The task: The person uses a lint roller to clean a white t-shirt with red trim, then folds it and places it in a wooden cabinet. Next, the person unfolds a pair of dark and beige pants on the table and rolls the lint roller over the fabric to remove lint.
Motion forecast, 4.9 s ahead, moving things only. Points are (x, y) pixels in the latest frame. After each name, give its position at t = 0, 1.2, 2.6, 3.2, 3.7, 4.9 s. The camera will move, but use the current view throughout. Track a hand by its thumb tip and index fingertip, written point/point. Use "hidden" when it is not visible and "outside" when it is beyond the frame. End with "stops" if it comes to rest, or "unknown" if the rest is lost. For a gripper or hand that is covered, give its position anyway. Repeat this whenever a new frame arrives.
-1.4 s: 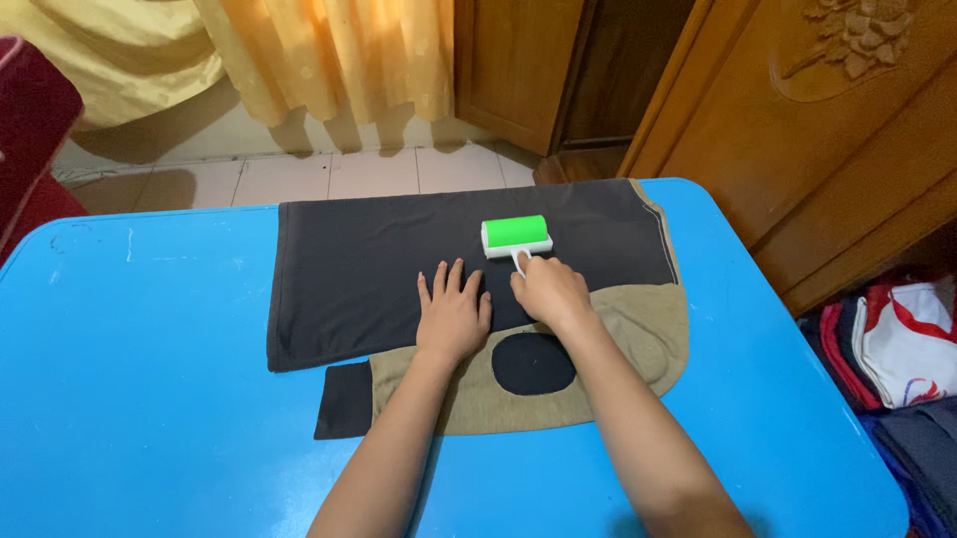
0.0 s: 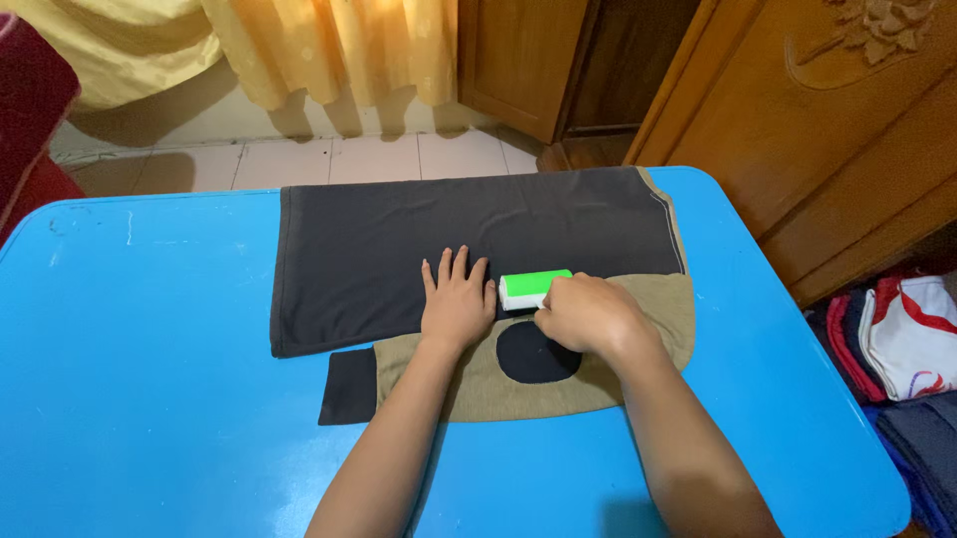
green and white lint roller: (535, 290) (488, 267) (478, 240) (477, 247) (482, 270) (465, 297)
left hand: (490, 283)/(480, 258) (443, 287)/(432, 260) (441, 288)/(431, 262) (440, 288)/(431, 260) (438, 287)/(431, 261) (391, 268)/(390, 240)
right hand: (551, 314)/(560, 319) (493, 302)/(504, 304) (477, 277)/(486, 269) (477, 283)/(486, 274) (481, 310)/(499, 318) (474, 330)/(492, 340)

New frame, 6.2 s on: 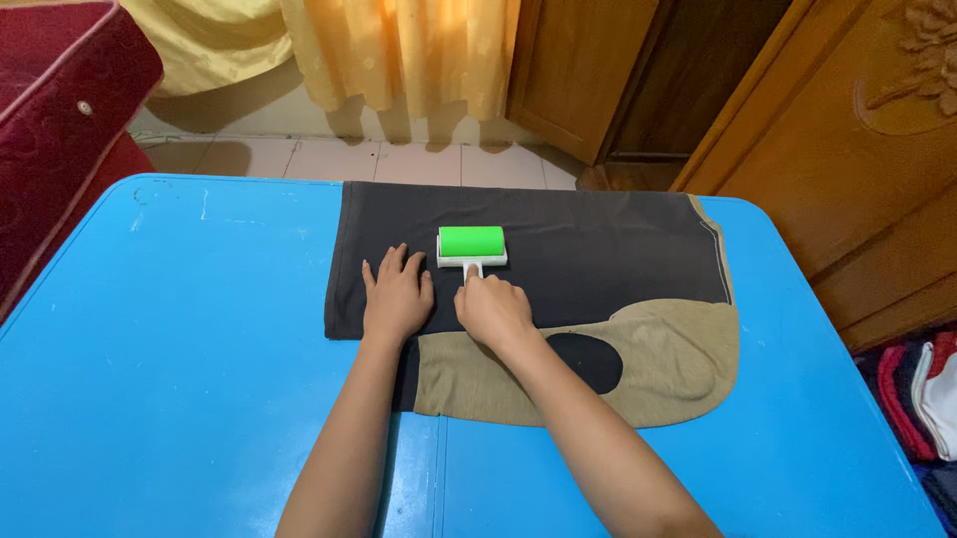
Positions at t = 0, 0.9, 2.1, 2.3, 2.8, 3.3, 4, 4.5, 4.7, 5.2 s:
green and white lint roller: (471, 248) (470, 251) (475, 317) (473, 304) (472, 310) (464, 305) (412, 300) (414, 267) (415, 246) (416, 254)
left hand: (425, 276)/(418, 255) (424, 276)/(417, 254) (423, 274)/(417, 253) (419, 272)/(417, 254) (438, 293)/(435, 268) (462, 355)/(441, 293) (418, 335)/(418, 339) (418, 300)/(420, 308) (421, 276)/(422, 283) (424, 284)/(425, 290)
right hand: (462, 288)/(475, 270) (459, 289)/(474, 282) (474, 364)/(493, 377) (468, 350)/(481, 330) (455, 370)/(466, 332) (513, 313)/(520, 279) (474, 348)/(479, 310) stops

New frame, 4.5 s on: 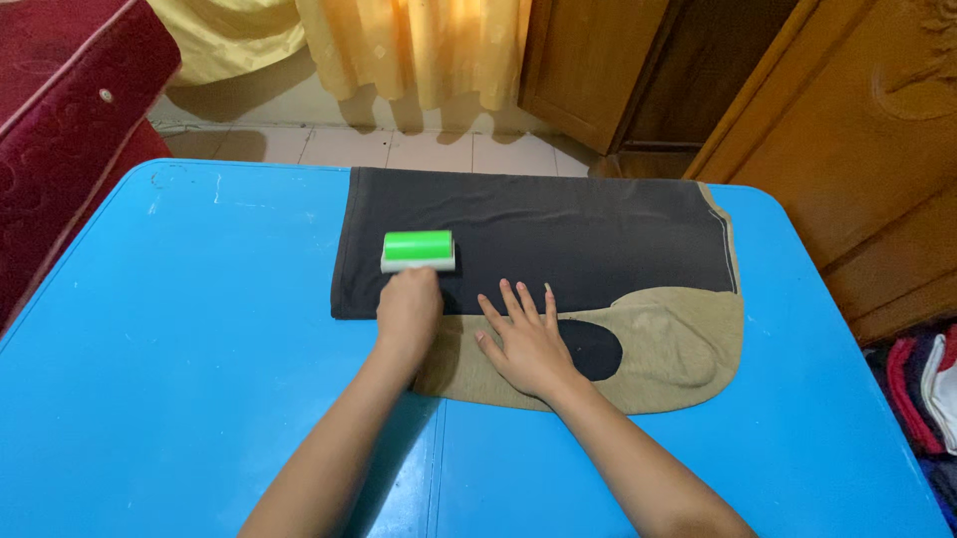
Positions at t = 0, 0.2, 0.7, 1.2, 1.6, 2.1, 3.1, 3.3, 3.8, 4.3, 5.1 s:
green and white lint roller: (419, 251) (420, 230) (421, 238) (421, 269) (421, 281) (418, 289) (366, 260) (367, 264) (371, 244) (370, 242) (368, 253)
left hand: (422, 284)/(425, 292) (426, 261)/(427, 267) (428, 268)/(430, 274) (424, 306)/(427, 308) (421, 321)/(423, 326) (417, 323)/(420, 327) (365, 288)/(364, 294) (363, 289)/(363, 297) (373, 271)/(369, 280) (377, 273)/(374, 280) (373, 282)/(372, 289)
right hand: (478, 335)/(482, 298) (479, 335)/(483, 297) (479, 336)/(483, 298) (479, 335)/(485, 298) (479, 335)/(483, 298) (479, 334)/(483, 296) (480, 335)/(484, 297) (479, 335)/(480, 294) (450, 344)/(452, 305) stops

